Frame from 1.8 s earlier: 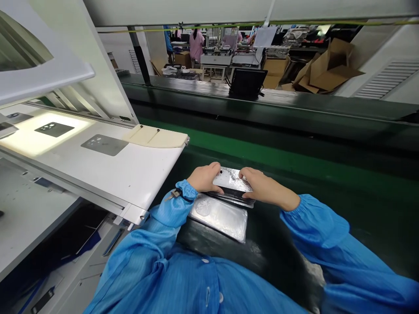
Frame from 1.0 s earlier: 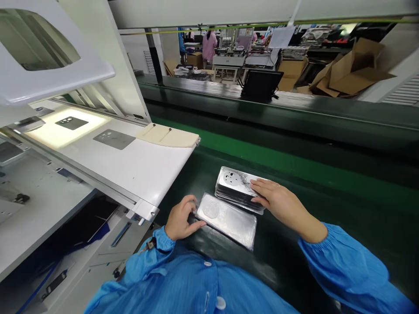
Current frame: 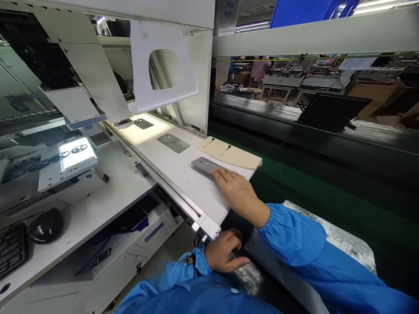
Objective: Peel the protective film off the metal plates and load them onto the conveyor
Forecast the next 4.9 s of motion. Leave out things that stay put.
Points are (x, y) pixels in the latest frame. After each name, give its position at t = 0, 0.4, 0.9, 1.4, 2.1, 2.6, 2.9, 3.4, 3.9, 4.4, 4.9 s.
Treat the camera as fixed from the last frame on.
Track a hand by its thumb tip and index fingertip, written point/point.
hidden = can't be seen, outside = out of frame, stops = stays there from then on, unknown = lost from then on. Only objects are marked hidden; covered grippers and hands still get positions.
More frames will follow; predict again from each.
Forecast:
metal phone back plate: hidden hidden hidden hidden (278, 260) (283, 264) (280, 263) (281, 263) (285, 268) (288, 270) (288, 271)
clear plastic protective sleeve: hidden hidden hidden hidden (278, 260) (283, 264) (280, 263) (281, 263) (285, 268) (288, 270) (288, 271)
left hand: (249, 264)/(239, 251) (249, 266)/(239, 253) (249, 266)/(239, 252) (249, 265)/(239, 252) (256, 269)/(247, 251) (278, 283)/(266, 258) (280, 284)/(269, 263) (281, 286)/(270, 263) (285, 292)/(276, 265) (289, 294)/(283, 265) (276, 288)/(281, 248)
right hand: (221, 181)/(212, 171) (207, 204)/(212, 182) (208, 198)/(212, 178) (207, 196)/(211, 176) (285, 275)/(286, 253) (299, 294)/(296, 260) (296, 304)/(301, 264) (298, 302)/(301, 266) (300, 305)/(299, 262) (300, 302)/(303, 267) (315, 279)/(301, 265)

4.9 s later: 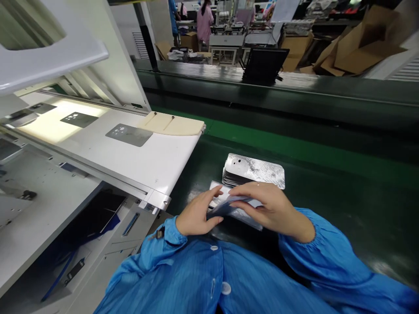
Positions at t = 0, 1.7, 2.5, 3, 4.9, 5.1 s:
metal phone back plate: (226, 204) (193, 190) (187, 193) (188, 188) (193, 194) (191, 192)
clear plastic protective sleeve: (226, 204) (193, 187) (185, 188) (188, 183) hidden hidden
left hand: (223, 219)/(225, 190) (198, 210)/(208, 189) unknown
right hand: (236, 201)/(227, 196) (198, 175)/(194, 173) (197, 176)/(194, 185) (201, 168)/(194, 174) unknown

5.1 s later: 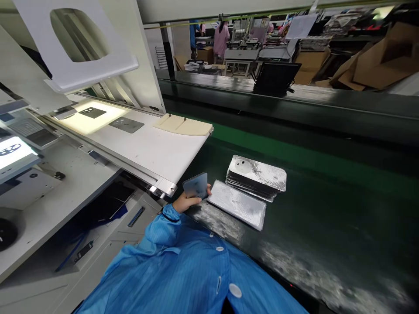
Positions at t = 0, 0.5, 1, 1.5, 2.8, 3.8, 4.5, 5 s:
metal phone back plate: (196, 187) (199, 182) (203, 218) (251, 169) (156, 139) (149, 130) stops
left hand: (203, 199)/(210, 186) (205, 193)/(215, 188) (215, 212)/(223, 217) (201, 189)/(206, 187) (197, 198)/(205, 195) (198, 201)/(206, 196) (198, 200)/(206, 196) (203, 200)/(205, 196)

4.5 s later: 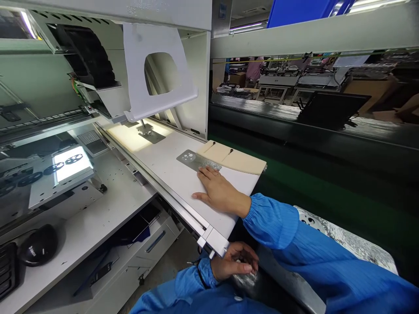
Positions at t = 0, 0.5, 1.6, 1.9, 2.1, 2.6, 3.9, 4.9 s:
metal phone back plate: (295, 283) (295, 283) (296, 280) (298, 281) (307, 291) (266, 282) (255, 251) (249, 247)
clear plastic protective sleeve: (295, 283) (295, 283) (296, 280) (298, 281) (307, 291) (266, 282) (257, 246) hidden
left hand: (252, 271)/(256, 260) (257, 271)/(254, 260) (290, 297)/(283, 273) (289, 296)/(283, 273) (293, 305)/(284, 277) (276, 295)/(280, 259) (260, 284)/(267, 242) (258, 280)/(265, 245)
right hand: (191, 195)/(197, 173) (305, 277)/(297, 267) outside/(323, 284) outside/(325, 281) outside/(331, 302) (292, 285)/(275, 279) (287, 241)/(273, 243) unknown

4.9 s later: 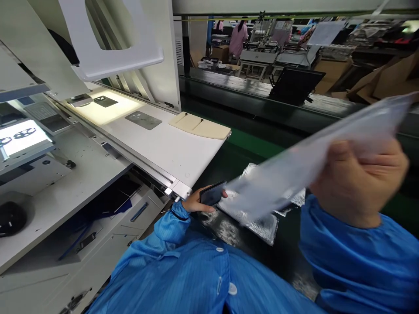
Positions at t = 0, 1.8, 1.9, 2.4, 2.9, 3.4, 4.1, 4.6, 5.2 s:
metal phone back plate: (212, 194) (208, 195) (214, 193) (235, 219) (271, 183) (276, 182) (268, 162) (172, 137) (166, 129)
left hand: (215, 212)/(225, 191) (216, 210)/(218, 194) (218, 209)/(223, 197) (233, 223)/(244, 206) (215, 202)/(218, 192) (216, 206)/(219, 196) (219, 211)/(222, 201) (217, 213)/(222, 203) (218, 216)/(224, 205)

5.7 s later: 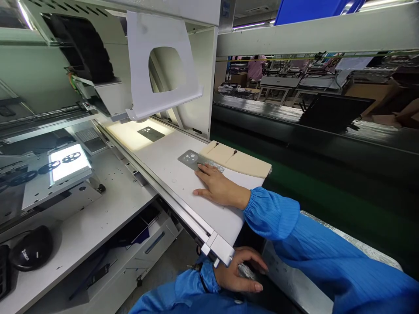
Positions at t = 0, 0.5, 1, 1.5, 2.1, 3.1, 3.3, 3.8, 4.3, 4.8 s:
metal phone back plate: (354, 242) (354, 242) (354, 242) (354, 242) (340, 248) (370, 247) (357, 251) (317, 234) (277, 204) (217, 184)
left hand: (265, 296)/(267, 271) (268, 298)/(268, 271) (266, 290)/(265, 270) (258, 268)/(255, 261) (260, 269)/(256, 262) (263, 270)/(258, 262) (265, 271)/(258, 263) (265, 273)/(258, 263) (263, 271)/(257, 263) (259, 272)/(256, 265)
right hand: (192, 193)/(195, 171) (193, 195)/(197, 171) (237, 219)/(229, 199) outside/(415, 294) (333, 266)/(337, 248) outside/(398, 268) (410, 276)/(395, 266) (372, 271)/(353, 251) (310, 231)/(302, 216) (222, 215)/(221, 193)

